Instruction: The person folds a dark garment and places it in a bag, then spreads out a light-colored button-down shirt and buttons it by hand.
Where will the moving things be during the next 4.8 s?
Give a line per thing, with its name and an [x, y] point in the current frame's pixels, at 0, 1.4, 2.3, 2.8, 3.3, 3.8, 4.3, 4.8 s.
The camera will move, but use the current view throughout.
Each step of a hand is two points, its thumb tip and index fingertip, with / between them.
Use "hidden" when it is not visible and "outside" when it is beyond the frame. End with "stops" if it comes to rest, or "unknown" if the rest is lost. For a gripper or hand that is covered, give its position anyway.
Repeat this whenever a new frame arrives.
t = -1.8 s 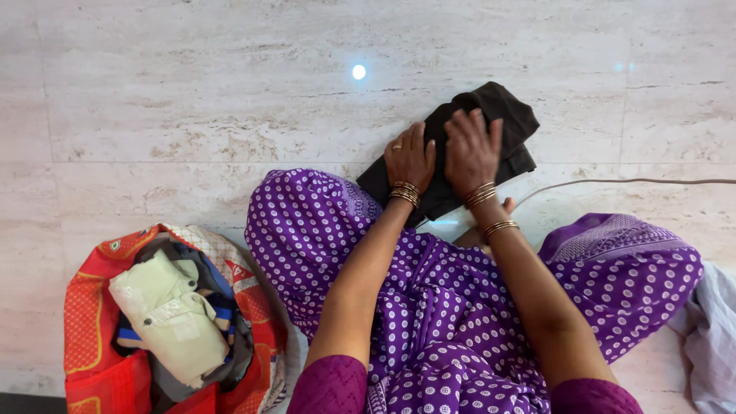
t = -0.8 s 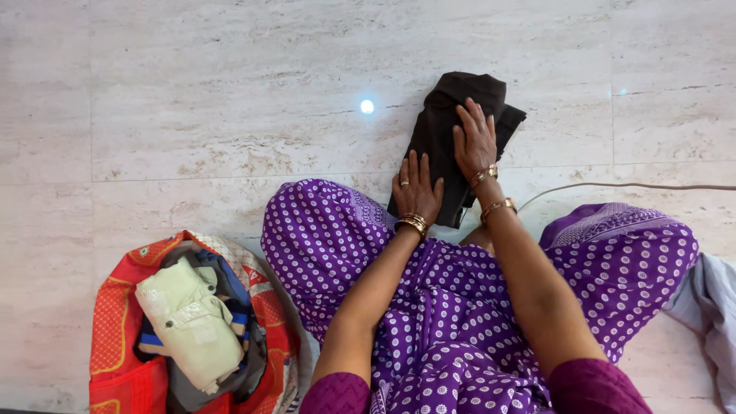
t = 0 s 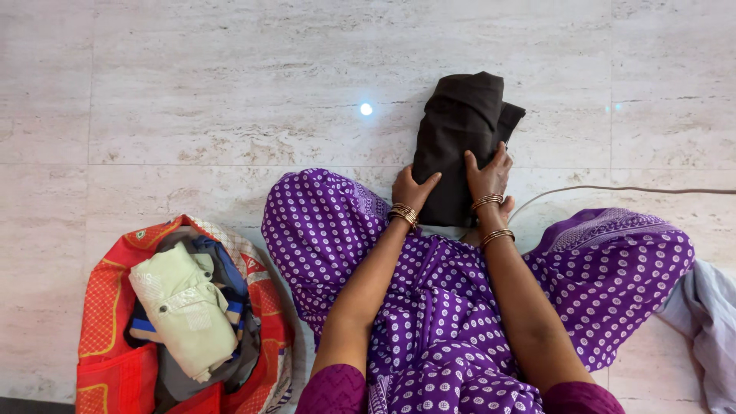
dark folded trousers: [462, 147] [451, 145] [459, 151] [450, 158] [454, 156] [451, 166] [449, 176] [436, 157]
left hand: [440, 176]/[415, 164] [446, 199]/[450, 179] [420, 168]/[403, 149] [410, 150]/[402, 132] [409, 149]/[400, 127] [410, 147]/[403, 128] [397, 146]/[382, 123] [412, 151]/[396, 129]
right hand: [468, 152]/[505, 140] [439, 150]/[449, 118] [457, 120]/[467, 104] [489, 109]/[503, 92] [418, 120]/[423, 100] [457, 142]/[481, 122] [467, 179]/[490, 146] [412, 217]/[413, 210]

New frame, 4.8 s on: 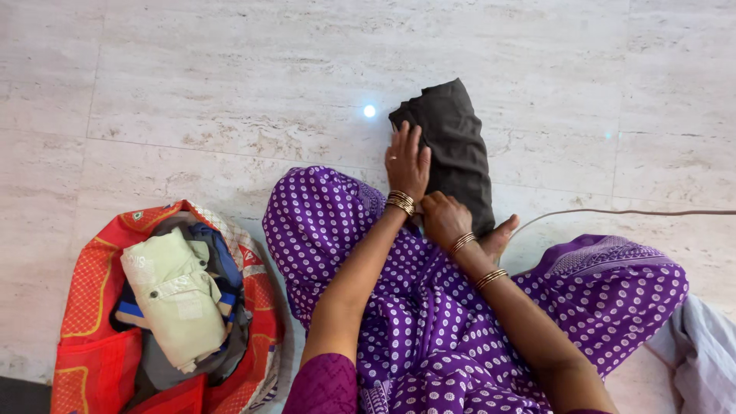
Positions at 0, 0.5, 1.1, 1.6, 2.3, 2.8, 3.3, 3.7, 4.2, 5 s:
dark folded trousers: [452, 155] [443, 148] [441, 138] [381, 155] [162, 332] hidden hidden hidden [188, 313] [188, 313]
light blue striped button-down shirt: [703, 354] [703, 354] [703, 354] [703, 354] [703, 354] [703, 354] [682, 383] [644, 407] outside [486, 225]
left hand: [428, 147]/[416, 125] [436, 163]/[428, 135] [436, 165]/[408, 142] [375, 164]/[352, 149] [152, 339]/[99, 347] [432, 256]/[440, 245] [594, 375]/[613, 370] [586, 409]/[638, 368] [560, 336]/[558, 277] [382, 35]/[390, 24]
right hand: [422, 211]/[422, 206] [435, 136]/[444, 111] [446, 152]/[481, 135] [388, 169]/[389, 148] [230, 346]/[214, 310] [418, 292]/[417, 254] [629, 362]/[669, 357] [633, 401]/[628, 382] outside/[640, 403] [582, 210]/[571, 194]

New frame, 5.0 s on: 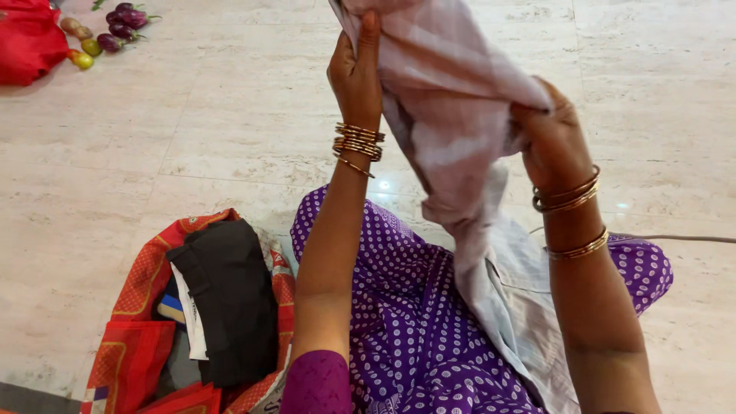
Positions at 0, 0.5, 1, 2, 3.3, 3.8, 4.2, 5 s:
light blue striped button-down shirt: [460, 149] [497, 151] [431, 137] [431, 163] [439, 159] [445, 161] [443, 174] [440, 183]
left hand: [372, 24]/[380, 31] [530, 237]/[500, 197] [312, 83]/[303, 76] [427, 184]/[417, 167] [413, 224]/[421, 218] [403, 237]/[412, 234] [443, 241]/[440, 227] [437, 251]/[432, 256]
right hand: [512, 101]/[505, 97] [600, 46]/[574, 35] unknown

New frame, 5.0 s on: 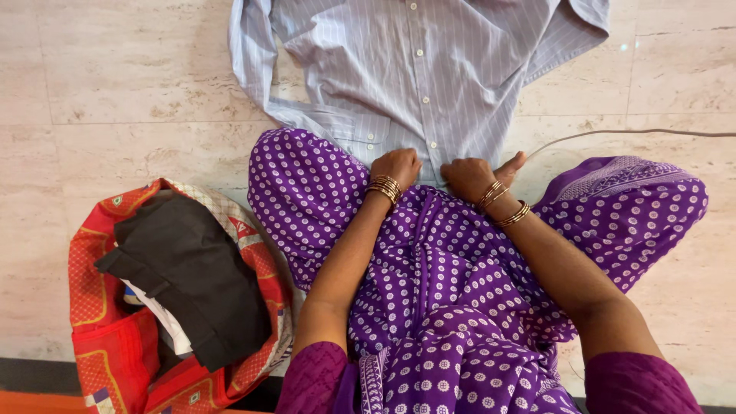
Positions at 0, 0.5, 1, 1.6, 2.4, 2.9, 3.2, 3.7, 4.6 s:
left hand: [420, 161]/[413, 165] [434, 144]/[430, 142] [438, 146]/[434, 146] [442, 148]/[433, 147] [437, 143]/[433, 145] [437, 142]/[434, 144] [438, 143]/[434, 144] [438, 144]/[436, 144] [433, 135]/[426, 137]
right hand: [449, 181]/[452, 177] [448, 140]/[446, 136] [446, 144]/[443, 136] [443, 149]/[445, 141] [439, 144]/[441, 136] [441, 141]/[446, 138] [443, 144]/[444, 142] [435, 161]/[446, 152] [431, 130]/[433, 126]

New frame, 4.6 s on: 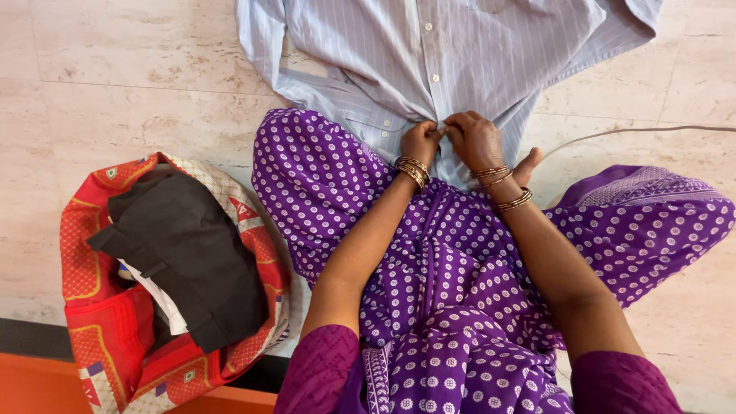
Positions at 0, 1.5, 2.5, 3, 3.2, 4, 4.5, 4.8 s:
left hand: [445, 130]/[437, 130] [445, 129]/[444, 125] [435, 99]/[427, 103] [441, 119]/[433, 117] stops
right hand: [446, 127]/[448, 122] [449, 128]/[455, 123] [442, 161]/[449, 157] [442, 116]/[446, 111] stops

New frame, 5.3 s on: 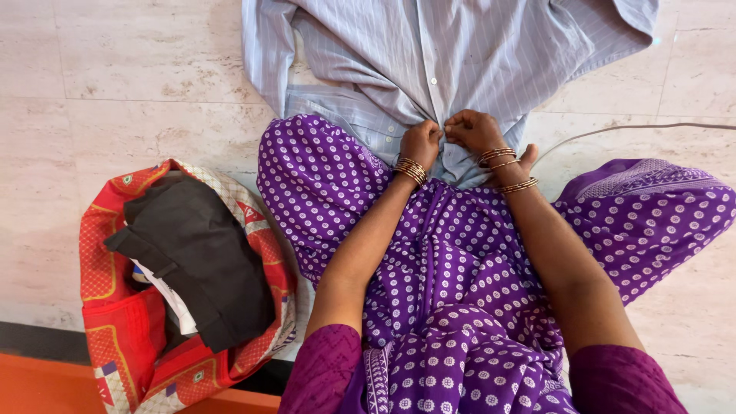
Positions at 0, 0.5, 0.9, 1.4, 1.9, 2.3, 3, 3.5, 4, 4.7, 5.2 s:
light blue striped button-down shirt: [439, 76] [439, 75] [439, 70] [442, 77] [443, 78] [445, 74] [455, 62] [446, 72] [450, 69] [443, 71] [444, 65]
left hand: [442, 131]/[437, 131] [434, 114]/[425, 110] [430, 97]/[422, 99] [438, 122]/[430, 121] [437, 118]/[433, 121] [433, 117]/[431, 119] [442, 118]/[439, 115] [447, 134]/[446, 130] [433, 69]/[417, 58] [429, 92]/[425, 88] [432, 97]/[430, 94]
right hand: [449, 129]/[448, 125] [443, 138]/[448, 131] [446, 135]/[448, 130] [443, 119]/[446, 113] [444, 116]/[450, 114] [443, 116]/[447, 114] [447, 118]/[451, 114] [457, 114]/[466, 94] [461, 121]/[462, 119] [457, 52]/[453, 42] [446, 89]/[442, 64]

